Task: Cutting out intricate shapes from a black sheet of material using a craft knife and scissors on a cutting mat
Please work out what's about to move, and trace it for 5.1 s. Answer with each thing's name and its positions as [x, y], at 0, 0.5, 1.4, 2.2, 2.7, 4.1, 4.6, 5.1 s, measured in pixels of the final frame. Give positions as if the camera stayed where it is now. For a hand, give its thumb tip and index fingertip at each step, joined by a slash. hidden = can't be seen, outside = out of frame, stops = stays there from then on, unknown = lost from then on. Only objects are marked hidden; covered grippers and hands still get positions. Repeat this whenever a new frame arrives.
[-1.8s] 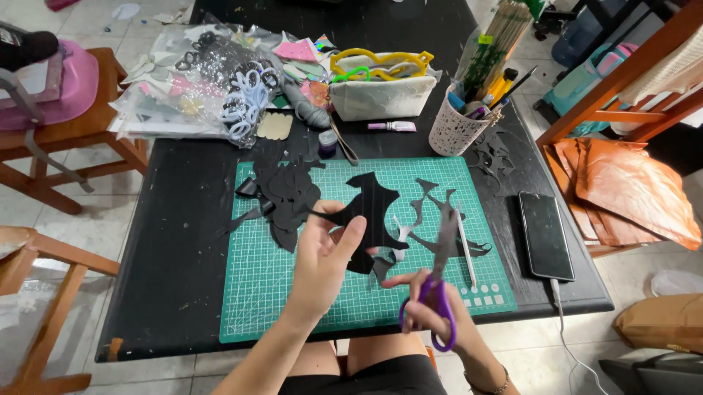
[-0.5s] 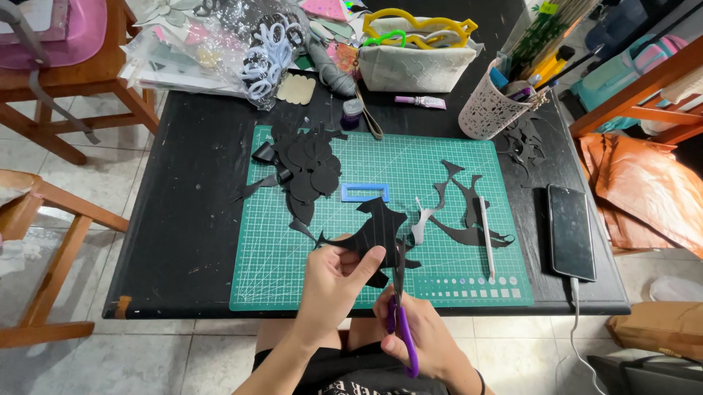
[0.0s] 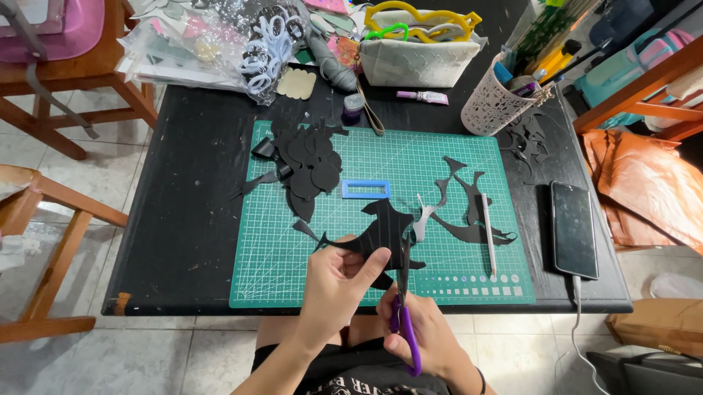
purple-handled scissors: [403, 298] [404, 301] [405, 303] [409, 306] [409, 302] [396, 282] [426, 274] [379, 234]
irregular black sheet: [381, 233] [382, 233] [383, 239] [389, 246] [393, 245] [378, 245] [338, 240] [308, 270]
left hand: [388, 252]/[379, 279] [389, 253]/[360, 282] [389, 257]/[371, 279] [395, 266]/[382, 285] [396, 254]/[390, 265] [381, 256]/[375, 268] [345, 247]/[346, 247] [311, 278]/[312, 280]
right hand: [384, 341]/[388, 324] [386, 341]/[390, 326] [388, 342]/[394, 330] [389, 340]/[397, 332] [387, 335]/[394, 318] [375, 315]/[386, 305] [398, 301]/[413, 311] [380, 252]/[392, 253]

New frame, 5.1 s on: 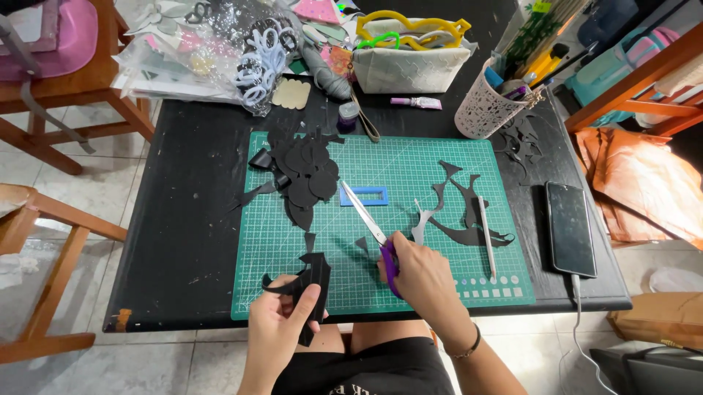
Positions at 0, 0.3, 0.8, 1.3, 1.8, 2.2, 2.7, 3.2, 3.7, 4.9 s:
purple-handled scissors: [381, 240] [480, 217] [567, 156] [446, 238] [432, 260] [421, 292] [393, 324] [392, 324] [394, 327] [396, 328]
irregular black sheet: [312, 280] [339, 278] [377, 277] [385, 267] [363, 247] [356, 245] [362, 251] [363, 252] [364, 254] [367, 258]
small curved black scrap: [366, 248] [447, 227] hidden hidden hidden hidden hidden hidden hidden hidden
left hand: [315, 288]/[316, 289] [342, 288]/[343, 288] [387, 282]/[377, 294] [376, 249]/[364, 225] [367, 277]/[354, 257] [360, 273]/[355, 262] [365, 280]/[349, 244] [367, 283]/[349, 247] [366, 285]/[349, 248] [369, 284]/[360, 267]
right hand: [382, 258]/[394, 259] [451, 219]/[462, 217] [519, 166]/[532, 173] [414, 273]/[438, 267] [387, 279]/[414, 282] [419, 331]/[405, 331] [390, 368]/[391, 357] [385, 364]/[393, 354] [386, 363]/[397, 359] [384, 364]/[399, 362]

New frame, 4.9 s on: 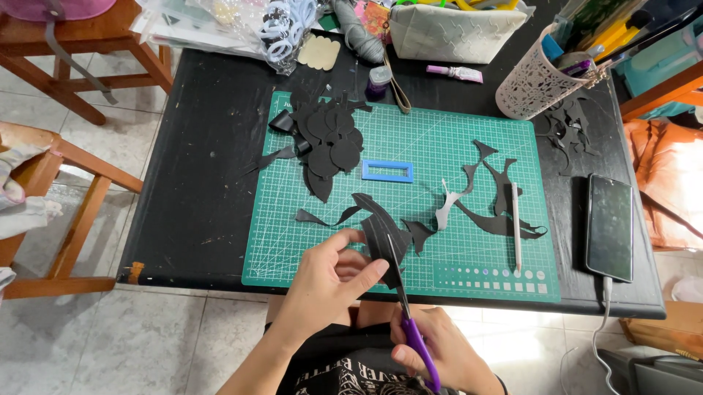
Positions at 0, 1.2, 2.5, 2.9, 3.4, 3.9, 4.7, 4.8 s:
purple-handled scissors: [408, 313] [409, 313] [410, 312] [411, 311] [413, 308] [411, 301] [442, 233] [439, 237]
irregular black sheet: [384, 237] [389, 241] [397, 246] [398, 245] [401, 248] [399, 243] [392, 199] [392, 199]
left hand: [385, 265]/[375, 246] [384, 258]/[384, 263] [390, 256]/[389, 255] [392, 259]/[391, 257] [396, 259]/[395, 262] [393, 255]/[391, 261] [398, 269]/[375, 226] [400, 276]/[378, 232]
right hand: [392, 348]/[407, 347] [392, 347]/[408, 348] [396, 349]/[406, 345] [394, 344]/[407, 344] [395, 342]/[410, 338] [389, 330]/[403, 335] [406, 262]/[406, 267] [402, 267]/[408, 275]

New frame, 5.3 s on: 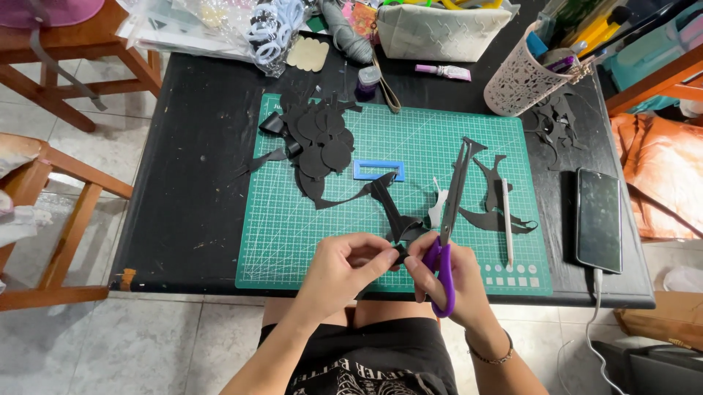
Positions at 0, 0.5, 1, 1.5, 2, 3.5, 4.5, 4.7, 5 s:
purple-handled scissors: [445, 237] [452, 264] [506, 241] [513, 237] [533, 236] [444, 287] [446, 294] stops
black strip: [392, 258] [425, 258] [432, 244] [430, 243] [430, 240] [446, 215] [447, 219] stops
left hand: [395, 255]/[397, 255] [430, 243]/[434, 246] [420, 240]/[415, 242] [419, 243]/[418, 244] [436, 250]/[435, 250] [443, 245]/[440, 244] [445, 249]/[443, 249] stops
right hand: [405, 259]/[410, 267] [417, 291]/[417, 271] [459, 256]/[457, 262] [465, 253]/[464, 263] [489, 246]/[476, 247] [427, 330]/[431, 318] [426, 329]/[435, 329] stops

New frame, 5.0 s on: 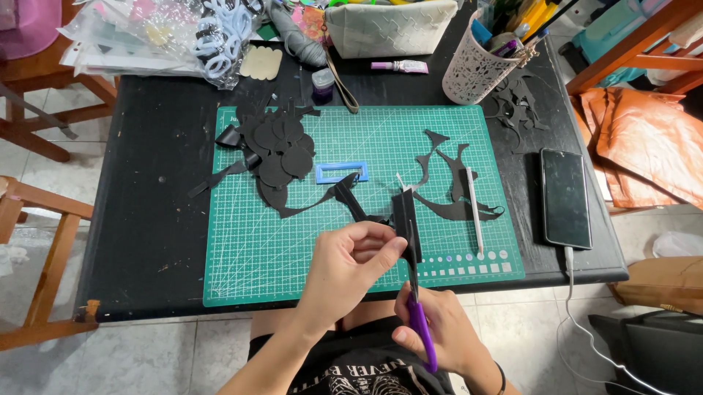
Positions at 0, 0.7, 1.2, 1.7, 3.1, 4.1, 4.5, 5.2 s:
purple-handled scissors: [414, 291] [415, 292] [415, 291] [416, 292] [421, 289] [452, 259] [478, 241] [434, 291]
black strip: [403, 223] [404, 227] [405, 231] [406, 233] [416, 252] [415, 240] [417, 237] [405, 253]
left hand: [404, 245]/[402, 244] [403, 243]/[400, 239] [403, 243]/[401, 245] [403, 243]/[401, 240] [413, 243]/[411, 246] [409, 220]/[407, 227] [412, 244]/[404, 243] [431, 250]/[428, 257]
right hand: [394, 332]/[408, 326] [393, 331]/[409, 328] [393, 329]/[408, 322] [393, 328]/[411, 326] [401, 321]/[415, 316] [421, 279]/[427, 282] [439, 256]/[438, 258] [414, 322]/[415, 319]

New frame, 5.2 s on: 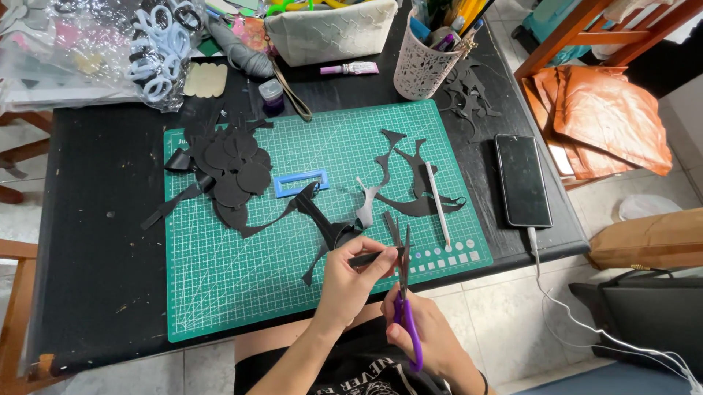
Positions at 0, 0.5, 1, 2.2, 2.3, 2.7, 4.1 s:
purple-handled scissors: [403, 292] [404, 293] [462, 262] [472, 227] stops
black strip: [370, 258] [371, 260] [353, 268] [317, 287] [313, 292] [333, 285] hidden
narrow black strip: [391, 228] [391, 228] [391, 228] [391, 228] [391, 228] [373, 236] hidden
left hand: [395, 251]/[394, 259] [397, 253]/[393, 260] [373, 267]/[370, 269] [329, 285]/[340, 281] [325, 290]/[330, 289] [340, 277]/[351, 275] [313, 206]/[314, 192]
right hand: [386, 327]/[390, 321] [386, 319]/[394, 328] [435, 289]/[446, 284] [472, 87]/[477, 71] [440, 128]/[440, 129] [389, 238]/[396, 236] [471, 260]/[469, 247]

